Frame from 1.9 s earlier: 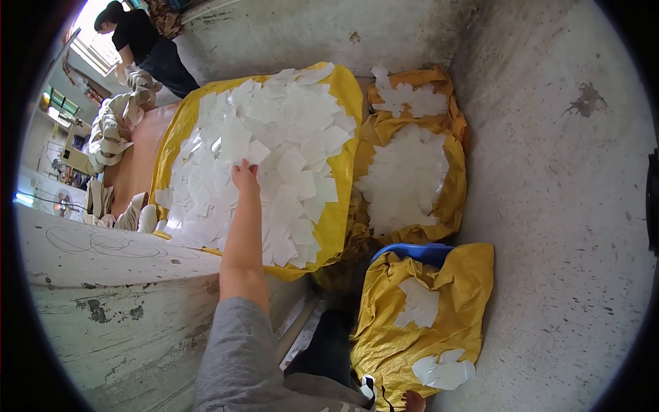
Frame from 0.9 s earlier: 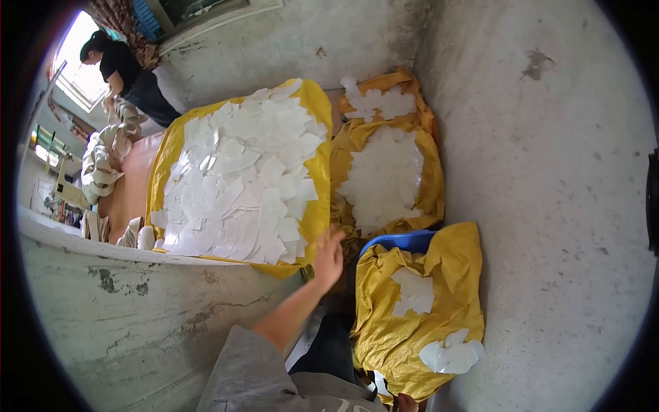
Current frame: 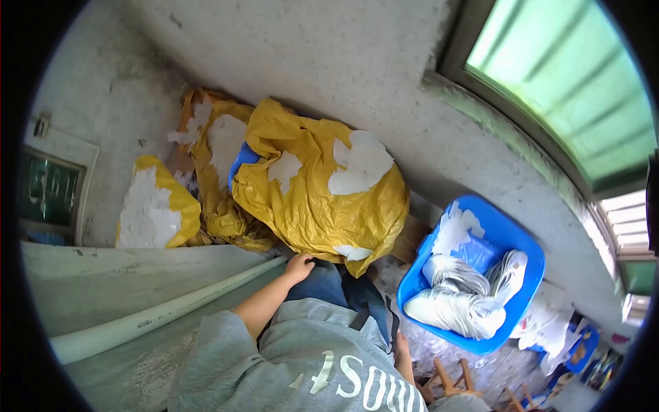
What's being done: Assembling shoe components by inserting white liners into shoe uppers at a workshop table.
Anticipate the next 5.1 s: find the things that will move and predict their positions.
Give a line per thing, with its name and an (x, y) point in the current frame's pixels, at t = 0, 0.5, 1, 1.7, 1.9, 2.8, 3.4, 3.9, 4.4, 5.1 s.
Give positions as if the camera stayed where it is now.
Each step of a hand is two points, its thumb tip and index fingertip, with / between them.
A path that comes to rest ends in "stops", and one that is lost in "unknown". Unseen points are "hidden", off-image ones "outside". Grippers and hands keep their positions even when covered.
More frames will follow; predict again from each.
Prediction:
left hand: (311, 265)/(309, 260) (307, 272)/(305, 271) (330, 277)/(330, 278) (302, 239)/(302, 240) (340, 218)/(338, 219) (489, 367)/(491, 358) outside outside outside outside
right hand: (408, 337)/(398, 331) (407, 346)/(399, 342) (388, 370)/(386, 372) (374, 360)/(370, 359) (357, 363)/(354, 361) (370, 387)/(372, 384) (365, 409)/(364, 407) outside outside outside

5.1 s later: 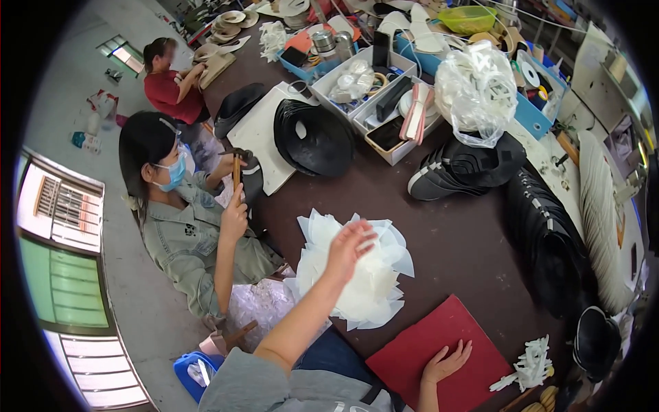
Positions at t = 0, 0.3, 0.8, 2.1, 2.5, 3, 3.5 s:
stack of black shoe uppers: (314, 137) (314, 137) (321, 145) (503, 249) stops
black shoe upper: hidden hidden hidden hidden (529, 331) (451, 345) (451, 345)
left hand: (361, 232)/(364, 223) (314, 160)/(298, 153) (289, 134)/(269, 127) (449, 279)/(446, 260) (466, 345)/(477, 314) (345, 283)/(342, 263) (323, 275)/(321, 261)
right hand: (448, 350)/(461, 342) (453, 351)/(466, 343) (458, 350)/(473, 344) (503, 302)/(511, 287) (571, 347)/(572, 334) (369, 278)/(366, 264) (342, 260)/(338, 251)

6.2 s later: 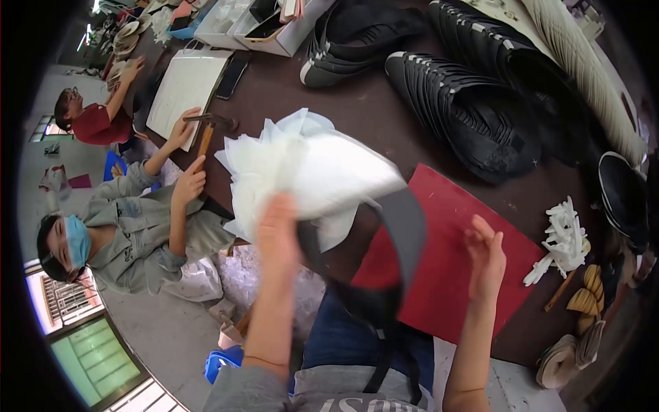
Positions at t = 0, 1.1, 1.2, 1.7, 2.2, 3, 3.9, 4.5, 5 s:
black shoe upper: (366, 237) (215, 89) (215, 89) (215, 89) hidden hidden hidden hidden hidden
black shoe upper: hidden (501, 137) (505, 206) (429, 262) (429, 262) (425, 256) (417, 261) (411, 276) (156, 93)
white toe liner: hidden hidden hidden hidden (308, 188) (448, 222) (446, 223) (435, 241) (139, 60)
left hand: (284, 211)/(289, 202) (401, 229)/(403, 190) (440, 268)/(449, 211) (307, 249)/(298, 227) (260, 208)/(259, 205) (413, 221)/(417, 213) (423, 218)/(416, 223) (406, 235)/(405, 228) (125, 115)/(121, 103)
right hand: (483, 234)/(471, 227) (548, 174)/(544, 164) (560, 213)/(557, 207) (320, 212)/(317, 193) (292, 196)/(280, 185) (463, 248)/(463, 239) (461, 243)/(465, 243) (454, 263)/(457, 256) (464, 185)/(466, 172)

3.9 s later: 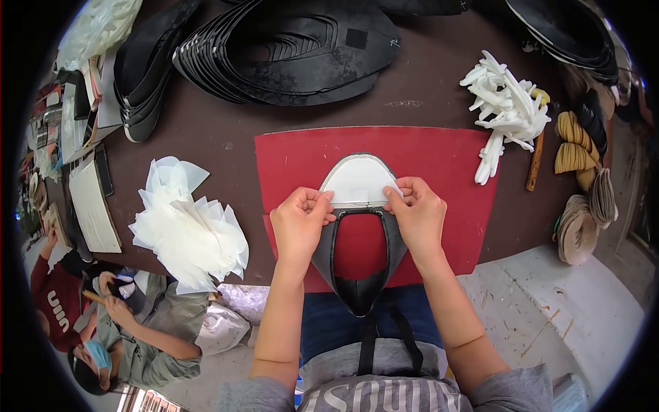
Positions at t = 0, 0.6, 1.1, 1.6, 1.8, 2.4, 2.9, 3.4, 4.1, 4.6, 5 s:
black shoe upper: (359, 232) (360, 251) (74, 252) (125, 198) stops
black shoe upper: hidden hidden hidden hidden (351, 47) (315, 229) (315, 229) (318, 221) (333, 246) (343, 243) (361, 254)
white toe liner: (359, 181) (354, 213) (45, 262) hidden hidden hidden hidden hidden hidden hidden hidden
white toe liner: hidden hidden hidden hidden hidden hidden (227, 231) (387, 125) (313, 204) (319, 204) (334, 228)
left hand: (329, 194)/(326, 202) (317, 225)/(313, 218) (67, 300)/(60, 293) (237, 224)/(213, 208) (244, 240)/(227, 227) (227, 272)/(207, 261) (232, 272)/(213, 258) (301, 222)/(289, 195) (289, 223)/(291, 227) (293, 225)/(288, 233) (295, 245)/(292, 244)
right hand: (391, 192)/(397, 188) (390, 222)/(392, 210) (338, 141)/(333, 124) (378, 72)/(376, 71) (384, 54)/(382, 57) (243, 243)/(225, 239) (216, 238)/(214, 239) (400, 165)/(395, 160) (342, 205)/(348, 206) (350, 202)/(361, 201) (370, 223)/(372, 229)

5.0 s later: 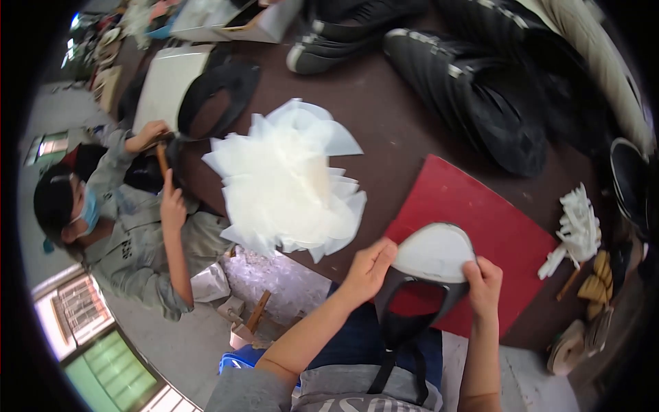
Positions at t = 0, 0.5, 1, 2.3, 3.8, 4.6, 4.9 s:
black shoe upper: (422, 283) (118, 89) (216, 91) stops
black shoe upper: hidden hidden hidden (413, 236) (421, 259) (414, 250) (191, 109)
white toe liner: hidden hidden hidden (313, 199) (429, 215) (435, 186) hidden
left hand: (395, 252)/(391, 249) (155, 120)/(145, 105) (325, 196)/(319, 168) (261, 226)/(259, 204) (400, 224)/(398, 235) (346, 306)/(356, 286) (190, 150)/(188, 133)
right hand: (464, 262)/(459, 267) (492, 180)/(482, 171) (536, 154)/(533, 138) (280, 211)/(278, 208) (456, 228)/(459, 228) (489, 193)/(466, 195) (507, 175)/(470, 169)

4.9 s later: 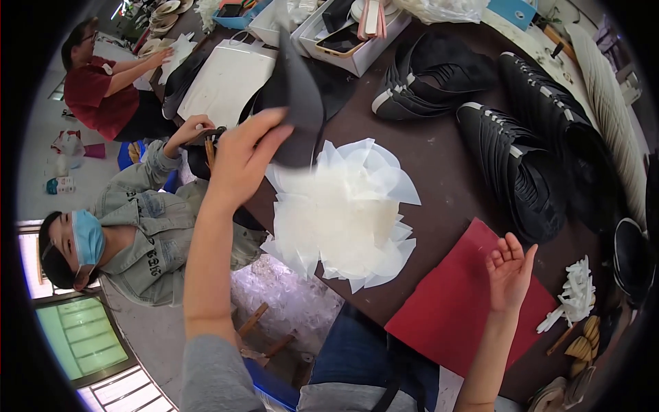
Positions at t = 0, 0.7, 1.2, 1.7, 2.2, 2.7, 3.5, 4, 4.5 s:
black shoe upper: hidden (556, 166) (450, 282) (450, 282) (450, 282) (450, 282) (450, 282) (426, 326) (424, 326)
white toe liner: hidden hidden hidden hidden (355, 230) (494, 179) (431, 306) (438, 289) (438, 289)
left hand: (281, 142)/(283, 125) (324, 200)/(335, 173) (341, 262)/(339, 244) (317, 229)/(314, 226) (313, 223)/(314, 227) (331, 258)/(327, 238) (406, 296)/(407, 291) (413, 284)/(409, 283) (406, 278)/(399, 275)
right hand: (537, 247)/(510, 235) (569, 221)/(571, 209) (387, 255)/(377, 241) (338, 242)/(330, 226) (325, 230)/(323, 221) (523, 171)/(522, 165) (454, 333)/(455, 321) (457, 310)/(461, 302) (458, 308)/(468, 300)

